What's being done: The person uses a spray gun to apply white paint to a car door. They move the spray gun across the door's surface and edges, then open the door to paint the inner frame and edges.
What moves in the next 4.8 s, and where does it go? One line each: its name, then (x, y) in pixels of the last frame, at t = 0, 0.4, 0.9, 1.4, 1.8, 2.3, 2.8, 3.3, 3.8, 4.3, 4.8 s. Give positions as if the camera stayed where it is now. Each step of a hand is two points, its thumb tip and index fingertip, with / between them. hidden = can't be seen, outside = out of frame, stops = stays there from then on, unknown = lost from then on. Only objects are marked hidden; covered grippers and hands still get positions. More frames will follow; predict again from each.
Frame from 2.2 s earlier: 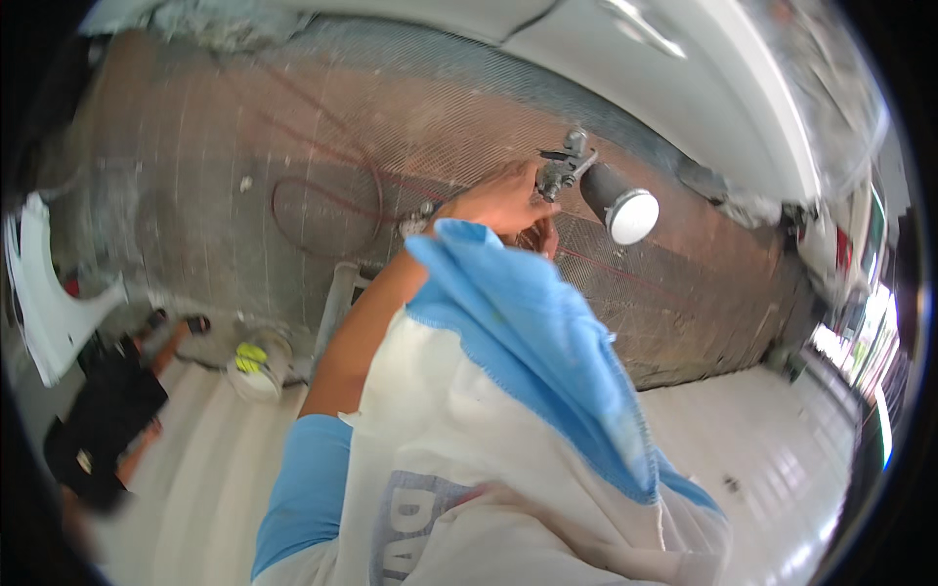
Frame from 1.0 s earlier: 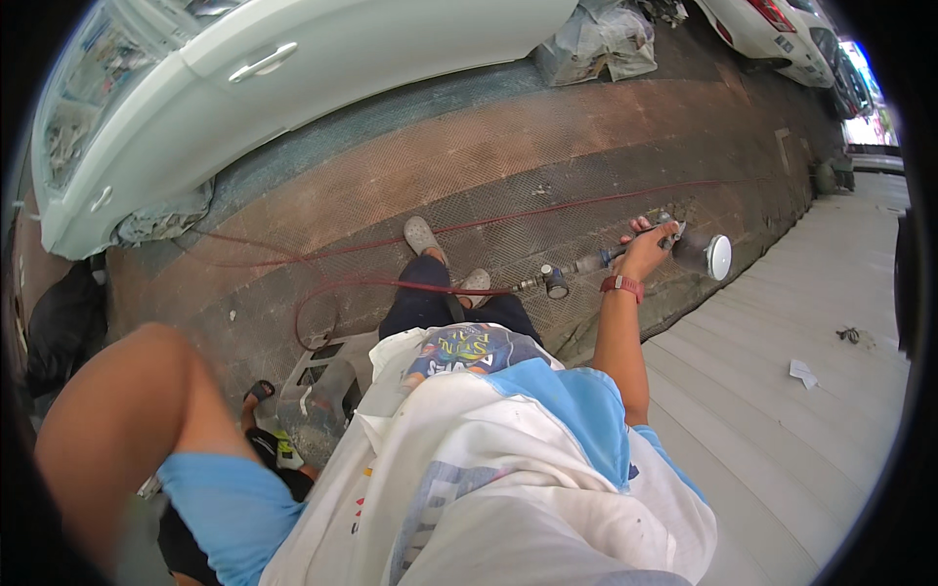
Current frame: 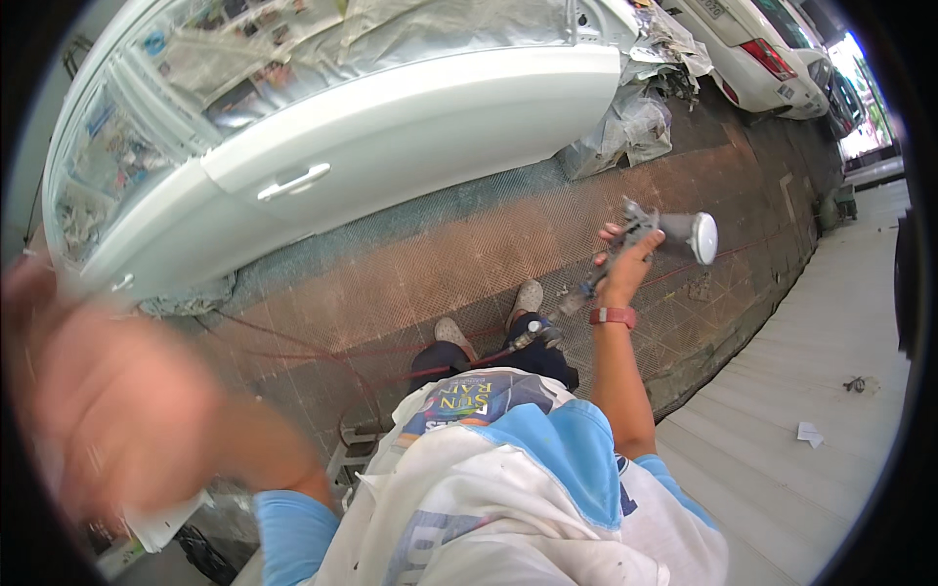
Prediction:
paint spray gun with white-lidded cup: (645, 229) (617, 130) (658, 91) (692, 64) (658, 41) (685, 57) (690, 48) (681, 70) (680, 88) (608, 120) (639, 71)
red air hose: (374, 384) (398, 308) (500, 209) (484, 277) (461, 279) (459, 271) (474, 285) (650, 206) (472, 213) (358, 336) (450, 374)
left hand: (108, 340)/(96, 241) (571, 196)/(583, 195) (621, 143)/(627, 151) (475, 302)/(459, 318) (452, 343)/(441, 355) (455, 326)/(445, 339) (461, 309)/(447, 316) (633, 123)/(633, 131) (647, 148)/(651, 153) (529, 243)/(549, 255) (404, 439)/(404, 448)
right hand: (662, 231)/(630, 219) (642, 136)/(595, 140) (682, 89)/(645, 92) (698, 63)/(673, 64) (668, 47)/(642, 46) (692, 54)/(668, 55) (697, 53)/(674, 49) (707, 67)/(696, 59) (701, 87)/(689, 78) (631, 122)/(588, 122) (664, 67)/(622, 74)

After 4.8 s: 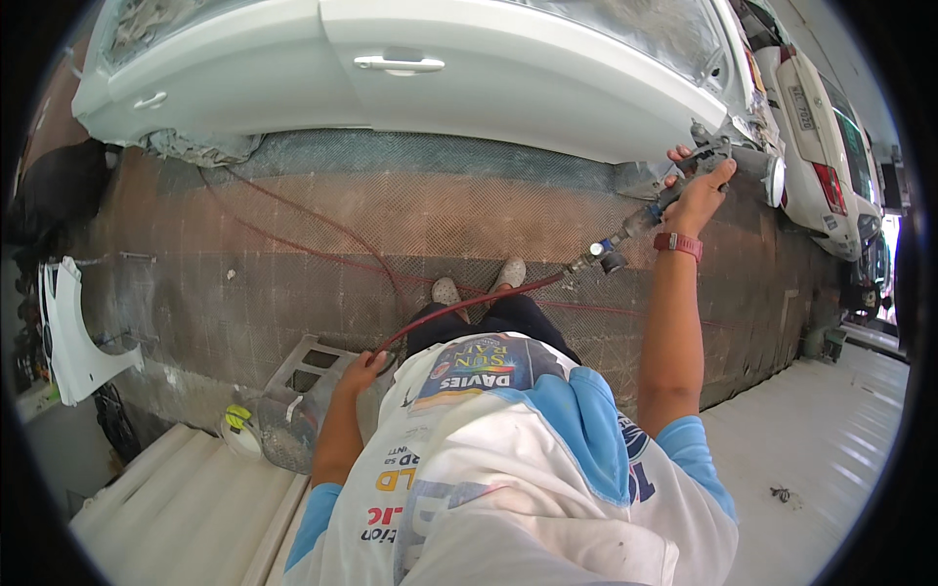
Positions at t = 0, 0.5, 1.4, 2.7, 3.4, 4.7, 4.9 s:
paint spray gun with white-lidded cup: (714, 152) (639, 211) (697, 190) (692, 213) (647, 219) (367, 125) (389, 126)
red air hose: (440, 312) (402, 306) (519, 318) (528, 279) (503, 326) (348, 339) (363, 340)
left hand: (384, 352)/(376, 362) (352, 344)/(352, 359) (477, 342)/(454, 353) (519, 330)/(494, 341) (485, 366)/(465, 379) (358, 404)/(371, 414) (370, 399)/(379, 411)
right hand: (732, 160)/(700, 147) (649, 217)/(627, 206) (706, 196)/(684, 195) (695, 214)/(679, 210) (650, 225)/(638, 218) (374, 128)/(367, 140) (391, 132)/(387, 145)

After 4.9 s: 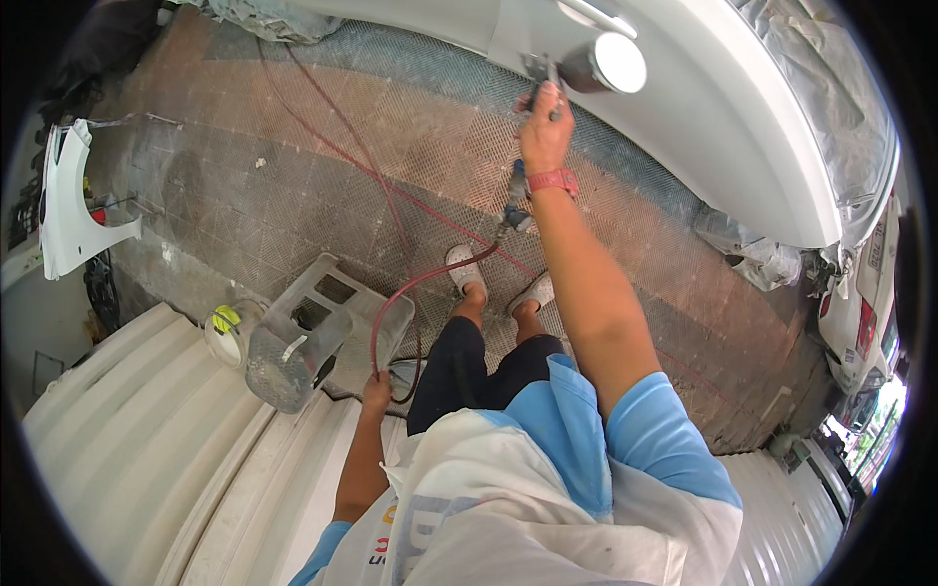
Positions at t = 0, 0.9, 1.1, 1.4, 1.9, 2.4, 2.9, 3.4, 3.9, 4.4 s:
paint spray gun with white-lidded cup: (547, 76) (569, 99) (579, 93) (573, 30) (669, 228) (692, 147) (643, 86) (674, 284) (699, 309) (727, 342)
red air hose: (396, 294) (394, 268) (384, 260) (401, 258) (432, 287) (437, 279) (425, 245) (448, 252) (471, 269) (493, 275)
left hand: (384, 365)/(388, 378) (385, 349)/(385, 360) (379, 345)/(378, 355) (379, 347)/(375, 356) (399, 341)/(386, 347) (409, 352)/(404, 361) (373, 288)/(366, 296) (395, 230)/(382, 240) (417, 250)/(401, 261) (436, 259)/(423, 274)
right hand: (550, 86)/(530, 96) (561, 111)/(541, 108) (572, 102)/(554, 94) (598, 50)/(554, 45) (667, 241)/(646, 226) (688, 156)/(686, 139) (645, 93)/(618, 85) (669, 280)/(667, 278) (696, 310)/(701, 303) (724, 344)/(731, 334)

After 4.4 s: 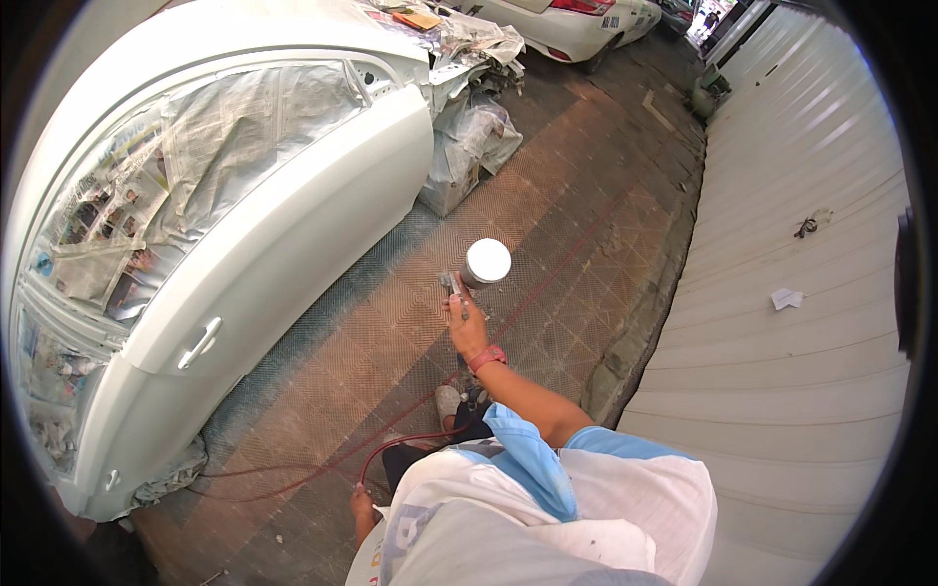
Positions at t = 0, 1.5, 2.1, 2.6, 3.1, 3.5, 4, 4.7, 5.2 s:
paint spray gun with white-lidded cup: (457, 287) (448, 287) (405, 272) (413, 260) (306, 355) (285, 373) (322, 351) (291, 377) (387, 287)
red air hose: (390, 444) (373, 437) (353, 383) (342, 376) (314, 436) (317, 445) (324, 468) (326, 475) (375, 414)
left hand: (357, 481)/(369, 490) (339, 474)/(341, 484) (329, 400)/(324, 408) (321, 394)/(316, 405) (301, 447)/(304, 458) (305, 455)/(302, 464) (337, 383)/(336, 377) (318, 402)/(324, 399) (368, 438)/(363, 446)
right hand: (451, 297)/(457, 275) (448, 289)/(443, 287) (410, 269)/(401, 272) (416, 259)/(407, 260) (311, 359)/(306, 354) (290, 376)/(283, 369) (325, 355)/(318, 356) (294, 372)/(292, 381) (392, 285)/(381, 289)

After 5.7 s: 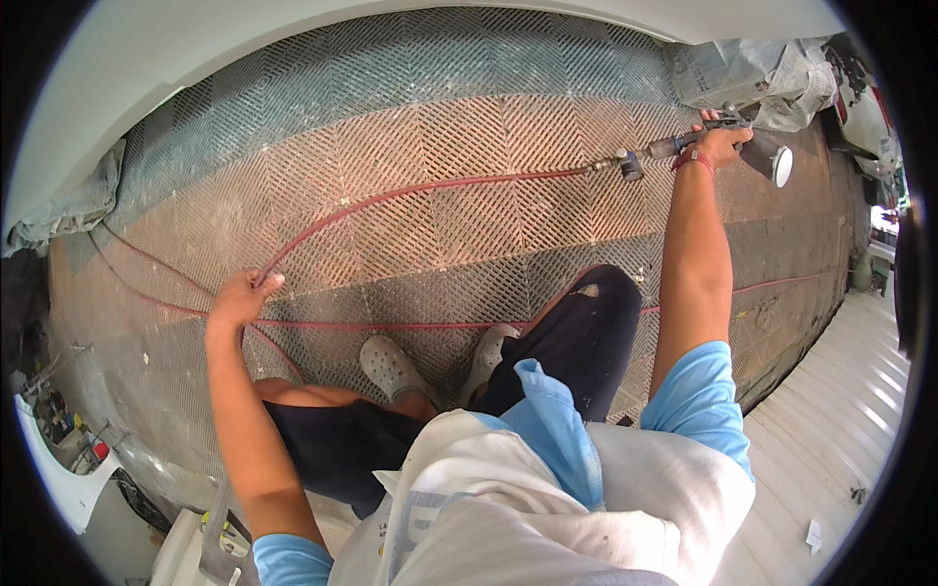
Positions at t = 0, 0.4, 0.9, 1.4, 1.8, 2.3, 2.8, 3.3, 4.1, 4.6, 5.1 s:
paint spray gun with white-lidded cup: (731, 127) (551, 74) (238, 111) (474, 60) (700, 99) (744, 95) (290, 54) (278, 22) (801, 123) (651, 1) (99, 109)
red air hose: (374, 201) (277, 238) (189, 263) (276, 221) (360, 202) (333, 194) (200, 227) (223, 211) (397, 164) (296, 198) (208, 220)
left hand: (280, 280)/(262, 290) (192, 245)/(180, 264) (128, 263)/(115, 280) (200, 214)/(198, 225) (279, 196)/(266, 200) (231, 203)/(220, 214) (144, 233)/(134, 247) (169, 219)/(165, 229) (311, 187)/(285, 177) (210, 187)/(204, 200) (153, 226)/(153, 237)
right hand: (747, 130)/(724, 115) (568, 86)/(550, 65) (231, 125)/(236, 102) (477, 75)/(464, 65) (713, 105)/(682, 101) (759, 99)/(724, 85) (287, 72)/(294, 63) (287, 27)/(289, 47) (820, 125)/(796, 112) (689, 21)/(627, 8) (88, 121)/(114, 111)

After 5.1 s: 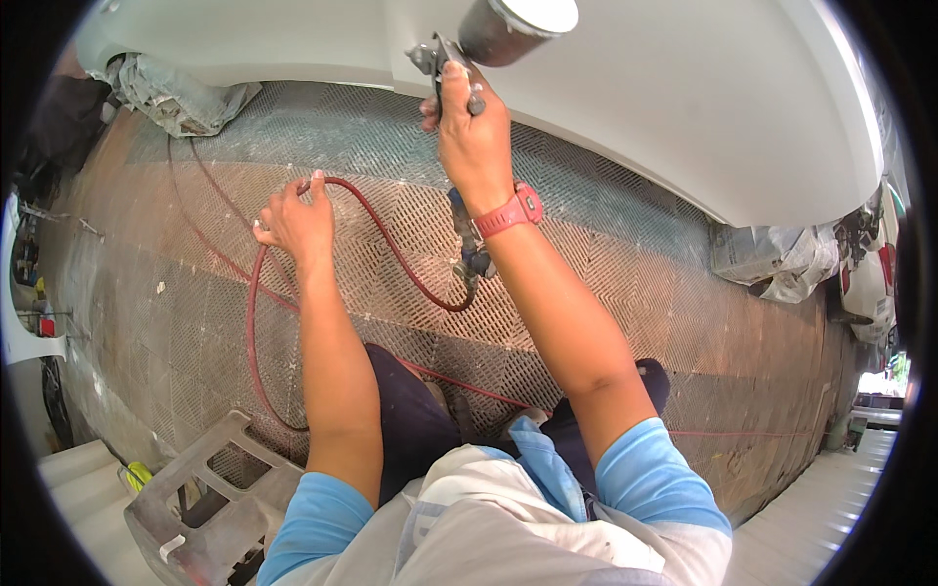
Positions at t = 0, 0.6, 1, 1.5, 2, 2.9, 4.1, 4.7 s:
paint spray gun with white-lidded cup: (447, 62) (769, 230) (819, 291) (809, 240) outside (871, 259) outside hidden
red air hose: (369, 208) (506, 242) (571, 251) (491, 227) (212, 289) (617, 405) (211, 413) (424, 408)
left hand: (320, 176)/(302, 185) (455, 203)/(430, 197) (521, 231)/(500, 210) (413, 195)/(393, 196) (114, 387)/(139, 386) (497, 518)/(473, 526) (165, 535)/(203, 542) (259, 526)/(295, 534)
right hand: (456, 65)/(436, 72) (783, 245)/(761, 219) (827, 293)/(811, 283) (819, 250)/(797, 234) outside (878, 272)/(858, 276) unknown

